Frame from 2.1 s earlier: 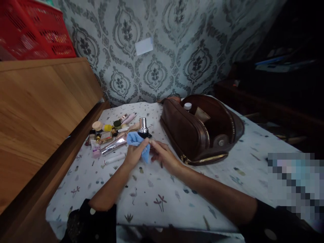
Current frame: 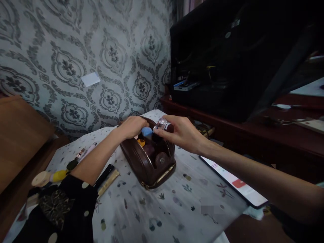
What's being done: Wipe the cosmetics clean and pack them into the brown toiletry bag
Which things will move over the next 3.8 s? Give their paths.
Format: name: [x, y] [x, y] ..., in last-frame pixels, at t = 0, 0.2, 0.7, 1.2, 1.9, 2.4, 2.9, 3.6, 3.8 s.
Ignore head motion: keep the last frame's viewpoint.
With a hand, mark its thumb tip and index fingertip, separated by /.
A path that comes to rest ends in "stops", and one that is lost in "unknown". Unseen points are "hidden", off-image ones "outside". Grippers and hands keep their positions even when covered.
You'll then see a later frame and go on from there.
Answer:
blue cleaning cloth: [146, 132] [143, 126] [136, 113] [133, 124] [133, 119] [143, 119] [144, 119] [137, 120] [133, 118]
black bottle with silver cap: [160, 128] [160, 128] [147, 125] [150, 120] [155, 125] [147, 127] [143, 128] stops
beige cosmetic tube: [147, 135] [147, 135] [143, 120] [150, 107] [141, 127] hidden hidden hidden hidden
left hand: [141, 130]/[142, 133] [134, 125]/[138, 128] [138, 117]/[139, 118] [144, 128]/[141, 124] [134, 125]/[132, 123] [139, 125]/[142, 122] [138, 125]/[141, 125] [133, 123]/[136, 123] [130, 123]/[133, 122]
right hand: [154, 129]/[162, 132] [154, 129]/[161, 132] [143, 130]/[145, 128] [148, 113]/[151, 115] [150, 128]/[155, 129] [147, 130]/[146, 128] [147, 130]/[142, 126] [146, 129]/[144, 130] [148, 130]/[144, 131]

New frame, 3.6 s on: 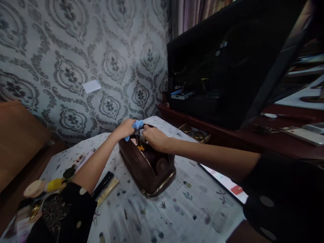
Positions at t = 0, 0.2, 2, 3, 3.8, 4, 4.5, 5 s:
blue cleaning cloth: [137, 126] [133, 125] [113, 191] [114, 192] [105, 182] [82, 181] [95, 182] [82, 180]
left hand: [133, 130]/[136, 130] [130, 129]/[133, 129] [121, 190]/[121, 184] [118, 192]/[119, 194] [99, 191]/[101, 174] [79, 191]/[80, 179] [90, 191]/[97, 180] [79, 189]/[82, 176]

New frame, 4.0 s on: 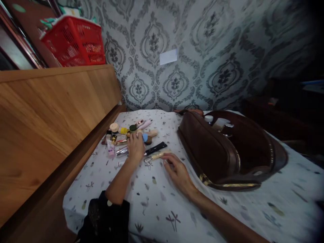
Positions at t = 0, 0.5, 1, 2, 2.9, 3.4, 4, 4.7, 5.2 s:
blue cleaning cloth: [144, 138] [154, 144] [146, 137] hidden [116, 142] [117, 150] [121, 155] [141, 157] [162, 159]
black and gold compact: [121, 138] [121, 138] [121, 138] hidden hidden [123, 155] [125, 162] [155, 167] [163, 169]
metallic pink tube with silver cap: [123, 151] [123, 151] [123, 151] [123, 151] [123, 151] [131, 151] [139, 142] [140, 145] [142, 147]
left hand: [142, 143]/[143, 136] [148, 148]/[155, 143] [142, 142]/[146, 134] unknown
right hand: [164, 161]/[160, 159] [163, 163]/[159, 162] [161, 165]/[158, 163] [162, 167]/[157, 166] [132, 162]/[129, 152] [136, 162]/[131, 157] [141, 159]/[136, 155] [160, 173]/[158, 163] [165, 175]/[164, 166]

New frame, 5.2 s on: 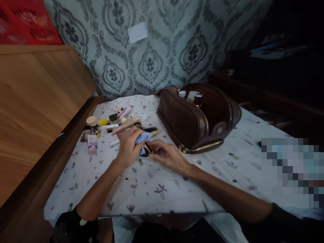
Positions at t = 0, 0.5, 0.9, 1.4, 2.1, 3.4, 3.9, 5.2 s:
blue cleaning cloth: [143, 140] [135, 143] [137, 143] [139, 143] [136, 142] [138, 147] [137, 142] [157, 147]
black and gold compact: [146, 150] [147, 149] [150, 148] [151, 147] [152, 146] [158, 138] [154, 141] [153, 139]
left hand: [147, 136]/[149, 137] [139, 137]/[141, 139] [139, 139]/[143, 134] [139, 140]/[142, 136] [142, 141]/[140, 135] [142, 142]/[144, 139] [139, 139]/[140, 136] [153, 152]/[159, 150]
right hand: [149, 155]/[147, 147] [149, 152]/[157, 153] [152, 148]/[154, 146] [155, 143]/[153, 140] [157, 148]/[150, 136] [159, 138]/[159, 131] [158, 137]/[158, 136] [160, 138]/[155, 141]

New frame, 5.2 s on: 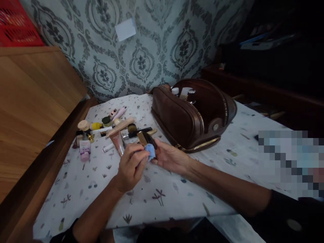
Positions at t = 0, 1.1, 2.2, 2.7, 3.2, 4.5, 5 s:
blue cleaning cloth: [149, 151] [138, 151] [147, 154] [130, 143] [149, 126] [178, 109] [177, 110]
black and gold compact: [146, 141] [151, 155] [159, 136] [159, 131] [199, 116] [197, 108] [194, 106]
left hand: [145, 156]/[151, 154] [136, 146]/[139, 142] [143, 155]/[143, 141] [131, 134]/[124, 126] [160, 115]/[147, 110] [174, 114]/[182, 103] [173, 114]/[181, 103]
right hand: [153, 140]/[149, 143] [155, 158]/[143, 144] [167, 132]/[145, 144] [165, 143]/[164, 142] [222, 118]/[197, 126] [207, 107]/[197, 102] [199, 111]/[196, 110]

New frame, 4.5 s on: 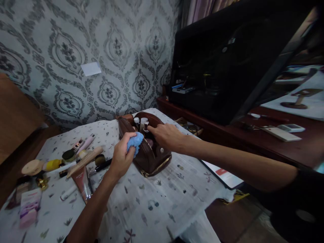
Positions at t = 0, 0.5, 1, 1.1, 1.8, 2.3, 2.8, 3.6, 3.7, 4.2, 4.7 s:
blue cleaning cloth: [135, 142] [134, 142] [134, 143] [134, 143] [133, 145] [134, 144] [133, 146] [134, 145] [136, 143] [112, 157] [80, 176]
left hand: [132, 146]/[137, 136] [131, 146]/[136, 137] [132, 146]/[136, 138] [132, 146]/[136, 138] [131, 147]/[134, 137] [131, 147]/[135, 137] [132, 147]/[135, 138] [132, 147]/[136, 139] [133, 148]/[136, 138] [105, 167]/[114, 157] [71, 185]/[81, 172]
right hand: [156, 136]/[150, 132] [153, 139]/[152, 137] [155, 143]/[151, 139] [155, 141]/[151, 138] [163, 155]/[163, 159] [173, 171]/[161, 157] [172, 163]/[161, 157] [164, 157]/[164, 157] [162, 156]/[162, 156] [136, 188]/[129, 189] [110, 175]/[105, 168]

